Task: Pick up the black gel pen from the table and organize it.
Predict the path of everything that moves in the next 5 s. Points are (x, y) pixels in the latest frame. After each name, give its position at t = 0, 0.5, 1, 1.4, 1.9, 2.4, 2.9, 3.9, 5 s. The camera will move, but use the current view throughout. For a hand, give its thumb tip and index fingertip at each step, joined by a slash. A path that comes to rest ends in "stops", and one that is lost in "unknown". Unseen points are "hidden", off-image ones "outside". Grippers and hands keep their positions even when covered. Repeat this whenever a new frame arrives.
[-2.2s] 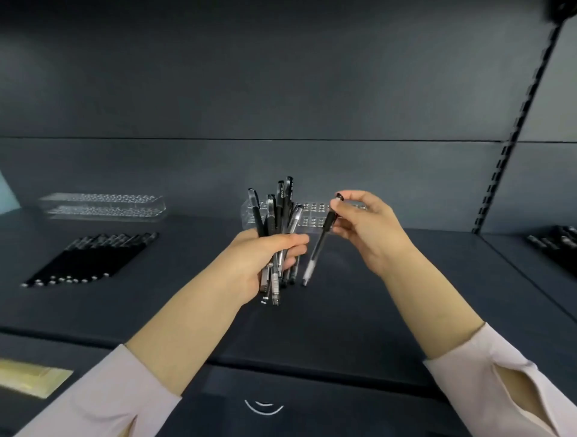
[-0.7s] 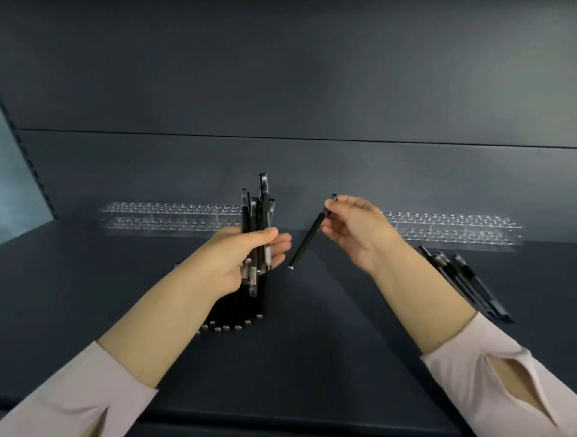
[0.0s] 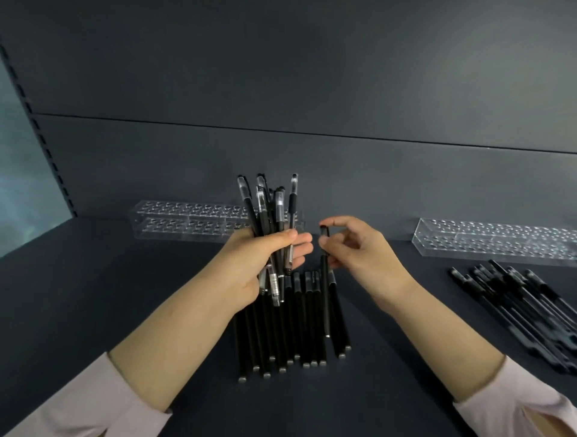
bunch of black gel pens: (270, 238) (274, 245) (386, 255) (477, 260) (487, 275) (504, 284) (429, 263) (281, 265) (285, 265)
solid black gel pen: (325, 281) (324, 308) hidden hidden hidden hidden hidden hidden hidden
clear-barrel black gel pen: (292, 221) (298, 230) (437, 242) (566, 254) (540, 311) hidden hidden hidden hidden
solid black gel pen: hidden hidden hidden hidden hidden (544, 299) (474, 268) (355, 321) (364, 316)
solid black gel pen: hidden hidden hidden hidden hidden hidden hidden (313, 269) (355, 322)
left hand: (298, 235)/(302, 234) (301, 238)/(302, 237) (421, 251)/(421, 247) (512, 252)/(508, 252) (524, 269)/(515, 266) (547, 287)/(539, 280) (471, 257)/(465, 256) (308, 258)/(313, 265) (313, 250)/(317, 255)
right hand: (319, 238)/(317, 225) (312, 251)/(315, 247) (439, 223)/(432, 220) (565, 238)/(566, 209) (524, 290)/(508, 257) (543, 257)/(534, 264) (470, 226)/(473, 228) (332, 275)/(340, 274) (345, 262)/(348, 268)

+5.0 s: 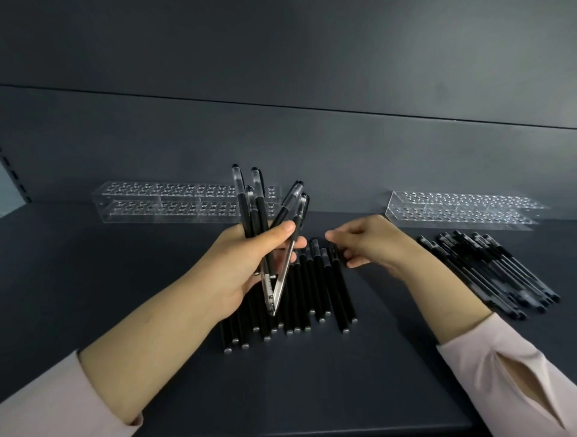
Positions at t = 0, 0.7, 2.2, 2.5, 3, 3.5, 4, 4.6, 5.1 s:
bunch of black gel pens: (266, 239) (417, 224) (252, 261) (236, 261) (229, 233) hidden hidden hidden hidden
clear-barrel black gel pen: (288, 252) (497, 221) hidden hidden hidden hidden hidden hidden hidden
pair of solid black gel pens: hidden hidden (344, 239) (313, 276) (308, 285) hidden hidden hidden hidden
solid black gel pen: hidden hidden (249, 236) (233, 239) (214, 226) (227, 241) (261, 286) hidden hidden
clear-barrel black gel pen: hidden hidden (256, 278) (234, 281) (249, 240) (306, 237) (337, 235) (522, 272) (529, 277)
left hand: (292, 222)/(297, 227) (447, 213)/(446, 213) (282, 240)/(297, 249) (241, 231)/(256, 241) (229, 219)/(245, 214) (239, 235)/(242, 230) (286, 260)/(259, 238) (470, 295)/(442, 266) (515, 259)/(483, 233)
right hand: (324, 234)/(327, 240) (498, 186)/(487, 178) (350, 186)/(344, 186) (298, 232)/(294, 229) (282, 231)/(280, 240) (311, 252)/(307, 252) (337, 244)/(336, 245) (517, 268)/(518, 263) (565, 244)/(568, 237)

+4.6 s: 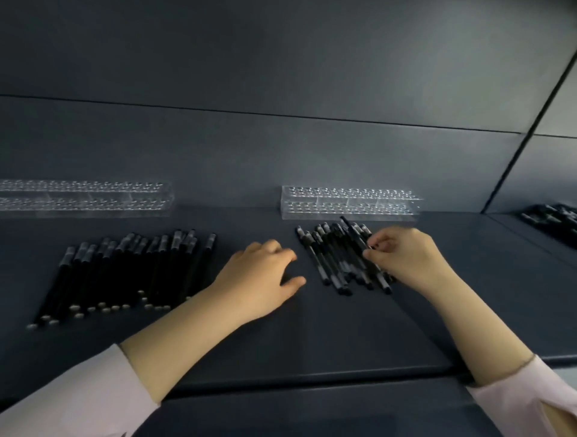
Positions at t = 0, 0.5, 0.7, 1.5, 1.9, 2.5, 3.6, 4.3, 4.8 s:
bunch of black gel pens: hidden hidden hidden hidden hidden (565, 234) outside (385, 239) (338, 230)
solid black gel pen: hidden hidden hidden hidden hidden hidden hidden (433, 217) (396, 229)
left hand: (308, 275)/(299, 251) (347, 241)/(334, 219) (410, 229)/(390, 206) outside/(543, 221) outside/(538, 216) outside/(539, 219) outside (407, 233)/(407, 238) (355, 220)/(361, 220)
right hand: (365, 251)/(368, 247) (401, 228)/(409, 221) (468, 219)/(469, 207) outside outside outside outside (437, 196)/(438, 176) (389, 208)/(391, 190)

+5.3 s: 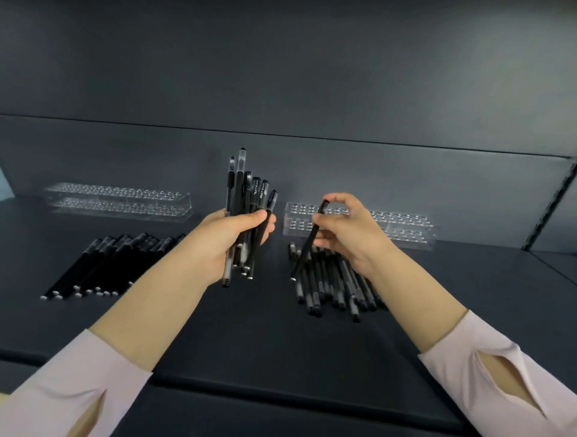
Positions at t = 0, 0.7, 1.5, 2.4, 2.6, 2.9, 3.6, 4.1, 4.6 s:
bunch of black gel pens: (246, 221) (129, 201) (139, 214) (139, 214) (139, 215) (138, 218) (140, 224) (141, 220) (139, 219)
solid black gel pen: (309, 241) (180, 247) hidden hidden hidden hidden hidden hidden hidden
solid black gel pen: hidden hidden (147, 227) (148, 232) (151, 233) (214, 219) (211, 276) hidden hidden
solid black gel pen: hidden hidden hidden hidden hidden (145, 230) (149, 229) (166, 226) (213, 265)
left hand: (266, 213)/(273, 217) (147, 193)/(152, 195) (152, 211)/(162, 216) (154, 214)/(163, 218) (155, 215)/(163, 218) (153, 212)/(166, 216) (155, 219)/(167, 220) (157, 219)/(170, 221) (155, 212)/(167, 210)
right hand: (311, 216)/(319, 199) (175, 224)/(188, 207) (200, 185)/(196, 180) (186, 194)/(191, 196) (170, 191)/(177, 191) (228, 190)/(231, 188) (209, 238)/(222, 240) (180, 191)/(180, 195) (209, 229)/(214, 228)

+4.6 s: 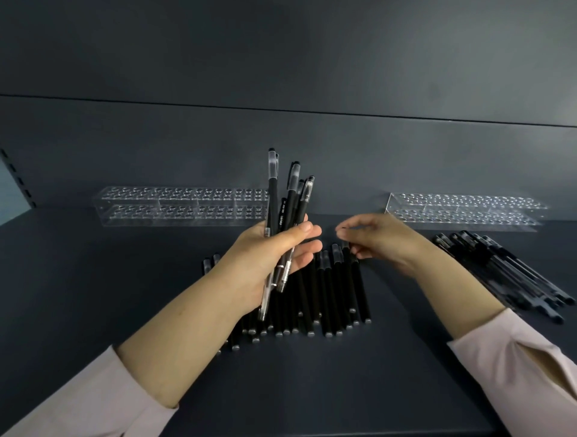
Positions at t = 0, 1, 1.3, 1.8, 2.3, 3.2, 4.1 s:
bunch of black gel pens: (283, 232) (354, 226) (419, 232) (436, 241) (447, 239) (265, 212) (279, 222)
clear-barrel black gel pen: hidden (396, 240) (500, 213) (550, 264) (556, 271) hidden hidden
solid black gel pen: hidden hidden hidden (471, 239) (485, 242) (344, 235) (329, 299)
solid black gel pen: hidden hidden hidden hidden (456, 223) (286, 197) (345, 201)
left hand: (311, 224)/(312, 219) (387, 218)/(386, 215) (443, 219)/(439, 225) (453, 234)/(456, 231) (470, 235)/(467, 233) (284, 203)/(290, 205) (305, 213)/(313, 214)
right hand: (336, 233)/(334, 232) (385, 192)/(384, 197) (484, 180)/(487, 173) (489, 221)/(480, 213) (490, 206)/(480, 208) (348, 193)/(341, 184) (362, 179)/(366, 167)

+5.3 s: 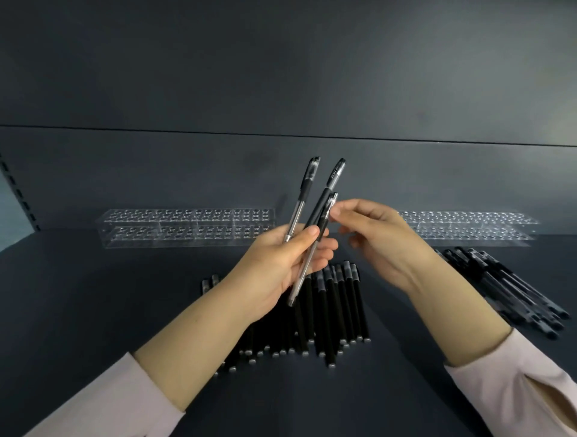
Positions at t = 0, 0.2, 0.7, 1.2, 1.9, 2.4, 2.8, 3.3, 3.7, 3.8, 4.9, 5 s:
bunch of black gel pens: (307, 230) (345, 225) (450, 240) (466, 245) (380, 247) hidden hidden hidden hidden hidden hidden hidden
clear-barrel black gel pen: (312, 250) (353, 250) (542, 249) (507, 283) hidden hidden hidden hidden hidden hidden hidden hidden
solid black gel pen: (319, 207) (364, 204) (474, 238) (493, 239) (413, 236) (311, 266) (298, 294) hidden hidden hidden hidden hidden
clear-barrel black gel pen: (299, 205) (337, 200) (447, 233) (461, 232) (378, 231) (224, 227) (260, 232) (489, 250) (523, 273) (517, 275) hidden hidden
left hand: (315, 229)/(327, 232) (356, 226)/(363, 228) (461, 243)/(474, 252) (472, 241)/(491, 252) (390, 249)/(410, 264) (234, 237)/(254, 251) (258, 237)/(283, 269) (441, 286)/(423, 286) (485, 301)/(446, 261) (483, 301)/(449, 267) outside outside
right hand: (330, 210)/(327, 213) (376, 206)/(367, 203) (532, 213)/(532, 208) (490, 255)/(489, 244) (427, 205)/(415, 201) (313, 228)/(309, 219) (305, 217)/(295, 219) (484, 216)/(466, 221) (501, 251)/(502, 261) (500, 258)/(497, 262) outside outside

